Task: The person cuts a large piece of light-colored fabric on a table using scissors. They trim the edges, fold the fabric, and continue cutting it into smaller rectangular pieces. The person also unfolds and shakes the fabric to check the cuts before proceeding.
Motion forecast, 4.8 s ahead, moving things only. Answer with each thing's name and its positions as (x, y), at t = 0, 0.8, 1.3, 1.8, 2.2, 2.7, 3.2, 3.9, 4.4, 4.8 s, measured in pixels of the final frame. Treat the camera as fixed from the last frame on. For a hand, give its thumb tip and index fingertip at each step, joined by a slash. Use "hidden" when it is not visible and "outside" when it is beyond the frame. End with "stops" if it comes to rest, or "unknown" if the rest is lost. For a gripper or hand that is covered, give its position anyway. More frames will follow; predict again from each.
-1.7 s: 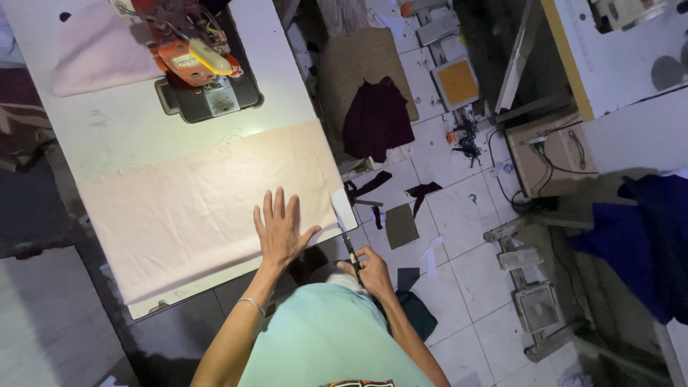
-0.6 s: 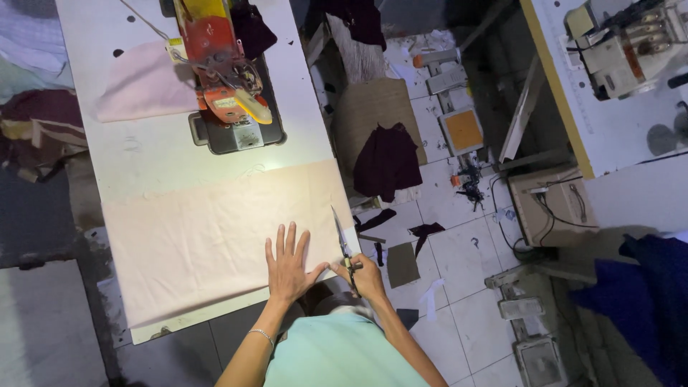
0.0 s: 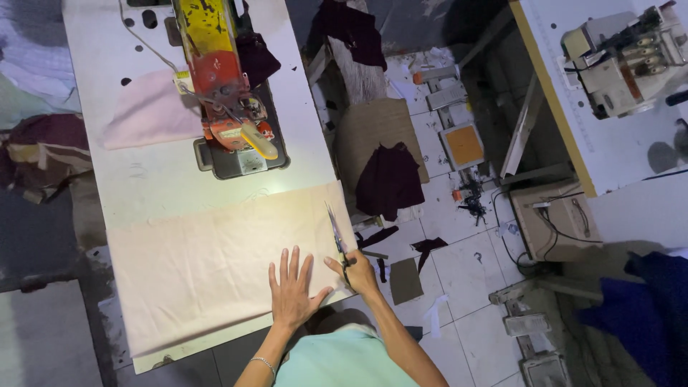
black-handled tailor scissors: (341, 247) (351, 226) (297, 251) (303, 244) (310, 245) (277, 313) outside outside outside (185, 370)
large pale peach fabric: (229, 266) (229, 266) (233, 268) (243, 265) (258, 260) (254, 255) (225, 276) stops
left hand: (332, 288)/(310, 255) (333, 287)/(311, 254) (228, 297)/(206, 284) (266, 296)/(250, 277) (153, 252)/(147, 246) (142, 244)/(132, 238) (166, 344)/(176, 356) (170, 353)/(167, 353) (176, 352)/(164, 353) (176, 355)/(167, 352)
right hand: (326, 260)/(347, 267) (334, 228)/(348, 232) (310, 268)/(312, 253) (311, 269)/(317, 250) (314, 269)/(324, 249) (268, 348)/(284, 325) outside outside outside outside/(188, 384)

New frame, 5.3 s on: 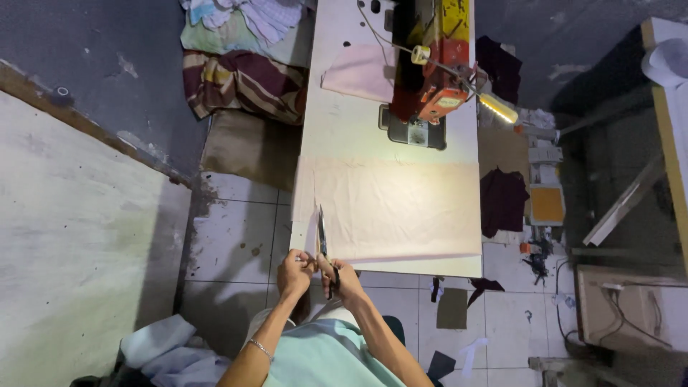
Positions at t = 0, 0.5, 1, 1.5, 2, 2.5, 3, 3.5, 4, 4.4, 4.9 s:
black-handled tailor scissors: (325, 250) (325, 222) (322, 195) (370, 226) (473, 265) (462, 265) (450, 260) (450, 265) (451, 273) (454, 277) (458, 276)
large pale peach fabric: (392, 209) (392, 209) (392, 209) (397, 209) (388, 200) (382, 201) (360, 201) (404, 195) (413, 201) (421, 202) (382, 182)
left hand: (314, 263)/(307, 259) (316, 264)/(307, 260) (316, 264)/(306, 261) (296, 259)/(290, 243) (334, 221)/(326, 207) (295, 218)/(261, 235) (234, 201)/(220, 202) (425, 209)/(425, 196) (447, 232)/(452, 216) (452, 232)/(447, 212) (410, 236)/(408, 221)
right hand: (317, 252)/(321, 269) (317, 223)/(320, 240) (315, 193)/(317, 211) (359, 236)/(371, 235) (457, 274)/(466, 276) (459, 284)/(466, 277) (441, 276)/(455, 283) (442, 278)/(445, 278) (446, 284)/(447, 283) (449, 287)/(449, 284) (452, 291)/(456, 288)

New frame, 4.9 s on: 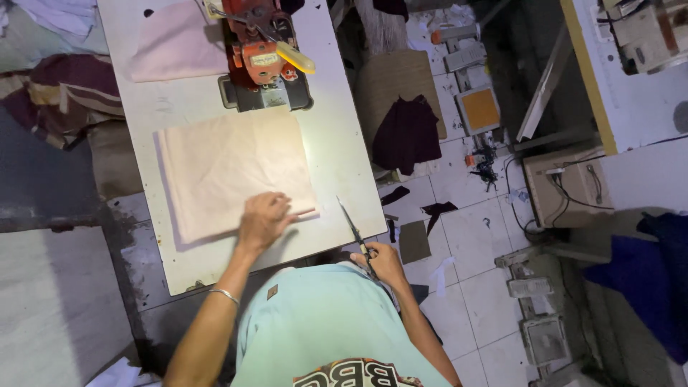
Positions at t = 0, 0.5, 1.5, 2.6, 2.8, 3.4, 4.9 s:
black-handled tailor scissors: (359, 240) (358, 238) (333, 237) (340, 237) (342, 237) (429, 276) (393, 218)
large pale peach fabric: (237, 174) (239, 176) (245, 178) (245, 182) (249, 180) (279, 140) (282, 136)
left hand: (296, 217)/(288, 202) (303, 207)/(302, 207) (221, 239)/(220, 224) (228, 235)/(208, 226) (257, 218)/(239, 203) (326, 166)/(319, 136) (352, 132)/(335, 101)
right hand: (353, 259)/(363, 251) (351, 257)/(361, 250) (333, 261)/(342, 255) (340, 264)/(349, 256) (342, 263)/(350, 254) (416, 283)/(427, 295) (394, 239)/(407, 241)

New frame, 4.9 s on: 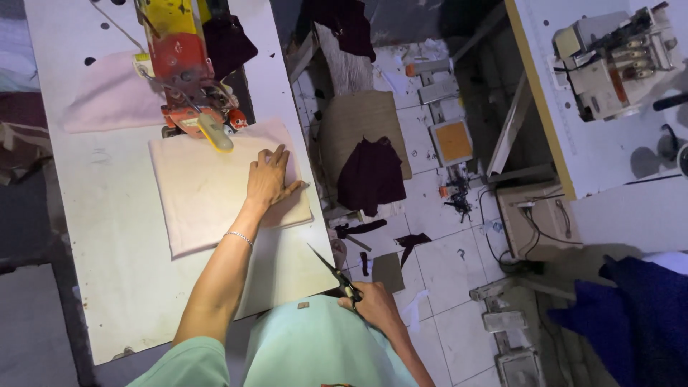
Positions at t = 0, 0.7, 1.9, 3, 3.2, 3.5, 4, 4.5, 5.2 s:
black-handled tailor scissors: (341, 278) (331, 263) (299, 330) (266, 293) (266, 292) (255, 278) (249, 266) (240, 254) (223, 229)
large pale peach fabric: (228, 188) (224, 229) (183, 251) stops
left hand: (303, 184)/(286, 152) (294, 264)/(285, 246) (226, 282)/(199, 259) (238, 289)/(196, 261) stops
right hand: (340, 301)/(354, 303) (334, 286)/(343, 272) (285, 352)/(301, 338) (253, 314)/(270, 306) (254, 314)/(269, 307) (242, 299)/(261, 293) (236, 286)/(259, 282) (225, 276)/(248, 275) (206, 246)/(231, 251)

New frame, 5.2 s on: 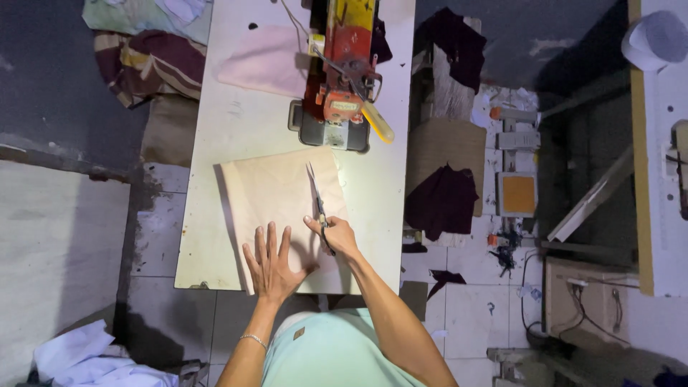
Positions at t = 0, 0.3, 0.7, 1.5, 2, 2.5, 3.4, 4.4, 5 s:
black-handled tailor scissors: (320, 210) (322, 212) (317, 191) (324, 205) (317, 192) (315, 190) (427, 306) (411, 361) (396, 323)
large pale peach fabric: (282, 217) (282, 217) (282, 217) (282, 217) (282, 217) (282, 217) (281, 216) (299, 224) (310, 253)
left hand: (316, 267)/(288, 228) (314, 268)/(288, 228) (316, 269)/(288, 229) (317, 268)/(286, 228) (315, 270)/(283, 230) (314, 270)/(283, 230) (286, 263)/(292, 232) (280, 160)/(295, 151) (351, 257)/(335, 244)
right hand: (304, 220)/(318, 231) (305, 223)/(318, 231) (300, 198)/(313, 212) (312, 208)/(322, 224) (301, 196)/(316, 210) (301, 200)/(315, 209) (418, 305)/(407, 311) (396, 364)/(402, 369) (395, 343)/(394, 344)

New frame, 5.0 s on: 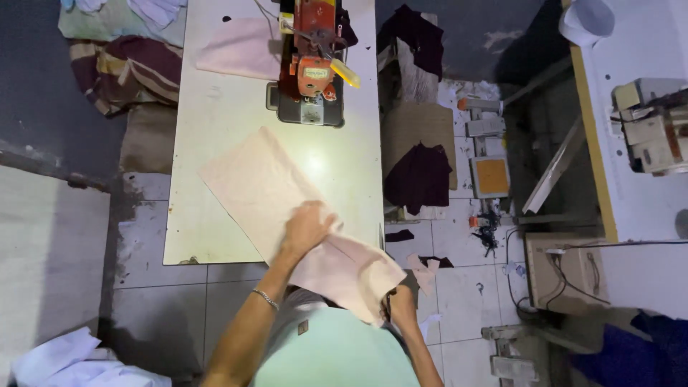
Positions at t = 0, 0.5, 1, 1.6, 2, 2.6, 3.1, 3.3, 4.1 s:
black-handled tailor scissors: (385, 282) (385, 282) (383, 272) (410, 248) (413, 229) (436, 220) (431, 208) (426, 209) (419, 205)
large pale peach fabric: (296, 220) (225, 171) (265, 179) (289, 189) (294, 185) (311, 183) (303, 180) (314, 181) (313, 177)
left hand: (335, 218)/(320, 211) (274, 197)/(255, 164) (321, 185)/(285, 155) (366, 226)/(342, 210) (385, 222)/(365, 211) (389, 227)/(367, 215) (339, 251)/(336, 257) (347, 254)/(344, 257) (356, 241)/(345, 255)
right hand: (386, 300)/(385, 301) (374, 290)/(376, 293) (375, 283)/(380, 288) (411, 261)/(412, 261) (411, 241)/(411, 244) (444, 225)/(439, 232) (433, 208)/(434, 220) (430, 207)/(427, 221) (426, 201)/(420, 219)

